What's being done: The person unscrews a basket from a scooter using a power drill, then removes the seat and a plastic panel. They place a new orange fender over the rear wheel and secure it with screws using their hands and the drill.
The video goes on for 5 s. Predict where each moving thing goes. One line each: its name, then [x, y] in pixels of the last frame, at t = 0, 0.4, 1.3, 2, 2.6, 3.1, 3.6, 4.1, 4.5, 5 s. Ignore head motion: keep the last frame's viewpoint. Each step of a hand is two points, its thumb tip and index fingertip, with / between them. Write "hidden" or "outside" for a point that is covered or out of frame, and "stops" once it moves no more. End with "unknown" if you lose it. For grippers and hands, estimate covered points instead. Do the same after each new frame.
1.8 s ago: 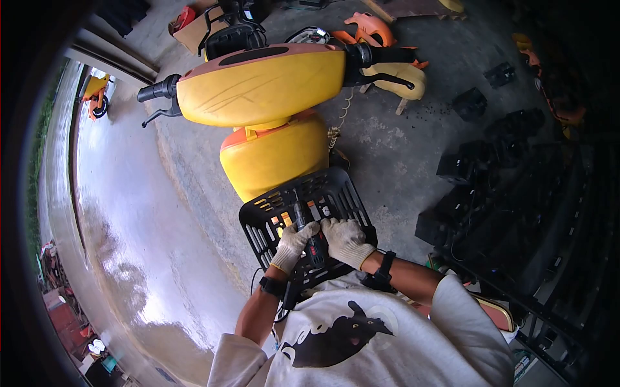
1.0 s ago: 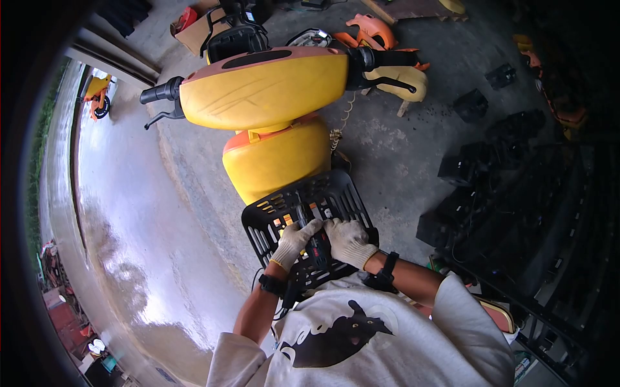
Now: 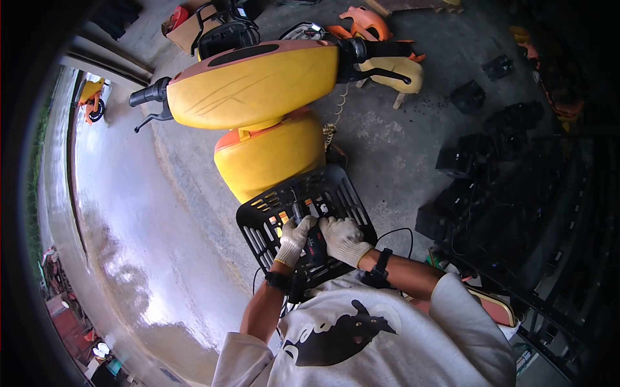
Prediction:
left hand: [312, 217]/[309, 219] [310, 214]/[308, 218] [290, 222]/[303, 222] [320, 233]/[308, 236] [324, 233]/[309, 234] [313, 223]/[308, 228] [311, 222]/[307, 223] [310, 216]/[312, 220] [313, 224]/[323, 221] [314, 223]/[323, 221]

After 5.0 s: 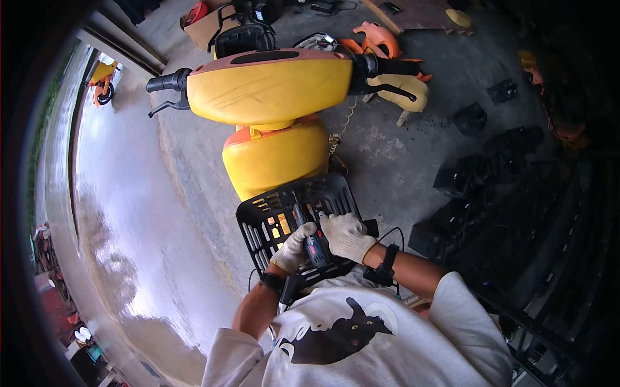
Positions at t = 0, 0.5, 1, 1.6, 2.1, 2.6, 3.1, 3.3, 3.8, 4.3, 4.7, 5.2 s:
blue cordless power drill: [314, 245] [312, 245] [313, 246] [313, 247] [312, 247] [311, 245] [310, 245] [309, 245] [311, 244] [324, 244] [297, 298] [316, 247]
left hand: [313, 226]/[321, 225] [310, 224]/[319, 226] [312, 225]/[320, 225] [320, 231]/[318, 233] [315, 223]/[318, 229] [314, 222]/[317, 229] [312, 221]/[316, 228] [312, 222]/[315, 228] [309, 222]/[314, 232] [256, 260]/[264, 232] [231, 279]/[232, 263] [222, 293]/[231, 281]
right hand: [332, 234]/[328, 223] [332, 237]/[331, 229] [332, 237]/[329, 227] [331, 239]/[328, 225] [330, 239]/[329, 229] [330, 239]/[329, 229] [329, 240]/[327, 229] [328, 240]/[326, 230] [332, 237]/[328, 224] [331, 264]/[320, 246] [306, 308]/[288, 288] [324, 244]/[299, 249]

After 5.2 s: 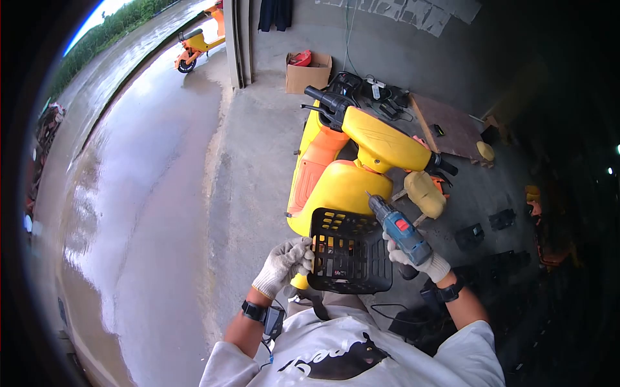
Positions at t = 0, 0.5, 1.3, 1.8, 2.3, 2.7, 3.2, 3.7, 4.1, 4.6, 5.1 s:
blue cordless power drill: [401, 230] [377, 279] [377, 289] [371, 292] [363, 276] [355, 266] [348, 265] [349, 263] [342, 266] [341, 267] [347, 267]
left hand: [301, 248]/[310, 244] [293, 253]/[302, 243] [312, 258]/[321, 252] [326, 248]/[333, 256] [343, 238]/[350, 240] [346, 232]/[352, 234] [347, 234]/[351, 238] [342, 231]/[345, 240] [340, 232]/[343, 238] [339, 233]/[340, 238] [359, 258]/[350, 265]
right hand: [410, 227]/[386, 232] [385, 275]/[358, 293] [374, 304]/[366, 297] [369, 311]/[363, 292] [373, 287]/[373, 271] [370, 272]/[370, 261] [361, 272]/[363, 263] stops

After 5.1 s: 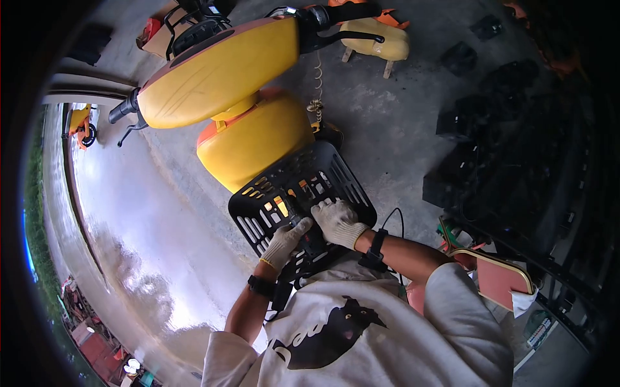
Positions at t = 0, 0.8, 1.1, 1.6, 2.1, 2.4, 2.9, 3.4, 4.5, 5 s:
left hand: [309, 220]/[310, 225] [308, 219]/[310, 223] [308, 220]/[313, 222] [298, 208]/[301, 210] [285, 198]/[292, 199] [298, 209]/[305, 214] [297, 206]/[302, 214] [297, 206]/[303, 215] [295, 206]/[304, 209] [295, 206]/[305, 207]

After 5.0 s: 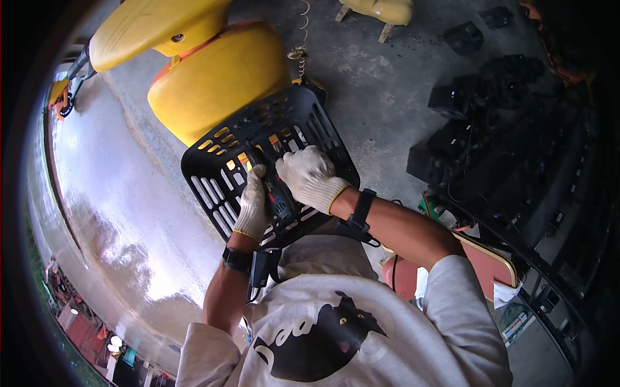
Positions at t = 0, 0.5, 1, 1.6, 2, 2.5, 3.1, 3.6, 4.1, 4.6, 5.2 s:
blue cordless power drill: [275, 193] [276, 207] [302, 230] [310, 231] [310, 226] [311, 222] [303, 219] [279, 198] [273, 189] [273, 186] [276, 185]
left hand: [261, 165]/[274, 167] [250, 182]/[263, 176] [239, 188]/[255, 188] [245, 182]/[263, 183] [244, 179]/[261, 181] [253, 176]/[266, 181] [262, 166]/[272, 170] [251, 146]/[266, 144] [256, 140]/[269, 138] [256, 137]/[273, 139] [271, 167]/[282, 173]
right hand: [293, 178]/[292, 171] [305, 194]/[300, 183] [314, 248]/[302, 223] [321, 250]/[304, 228] [320, 243]/[307, 222] [321, 241]/[307, 218] [316, 232]/[307, 208] [305, 196]/[303, 178] [300, 189]/[298, 169] [300, 183]/[297, 169] [297, 181]/[295, 170]

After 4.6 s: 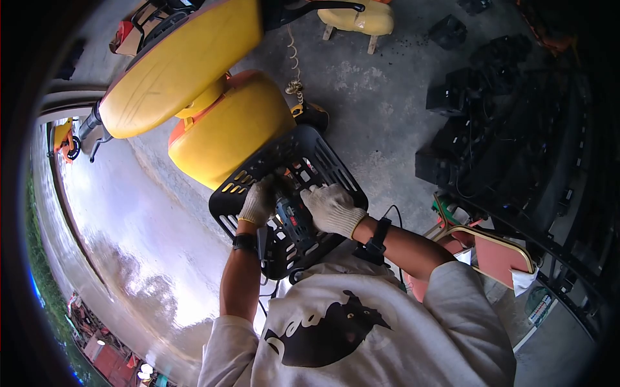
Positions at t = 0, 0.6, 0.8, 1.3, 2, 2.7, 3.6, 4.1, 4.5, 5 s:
blue cordless power drill: [293, 216] [295, 214] [296, 215] [296, 215] [296, 217] [349, 220] [456, 172] [474, 118] [459, 38] outside
left hand: [272, 175]/[286, 173] [289, 201]/[299, 203] [290, 201]/[298, 207] [289, 202]/[299, 206] [288, 202]/[302, 198] [253, 247]/[230, 236] [265, 258]/[249, 261] [343, 150]/[331, 149] [306, 1]/[326, 5] outside
right hand: [316, 210]/[311, 198] [313, 209]/[309, 199] [313, 211]/[310, 199] [314, 211]/[310, 200] [312, 202]/[312, 198] [362, 236]/[363, 209] [464, 179]/[464, 168] [479, 127]/[482, 128] [464, 47]/[469, 49] outside

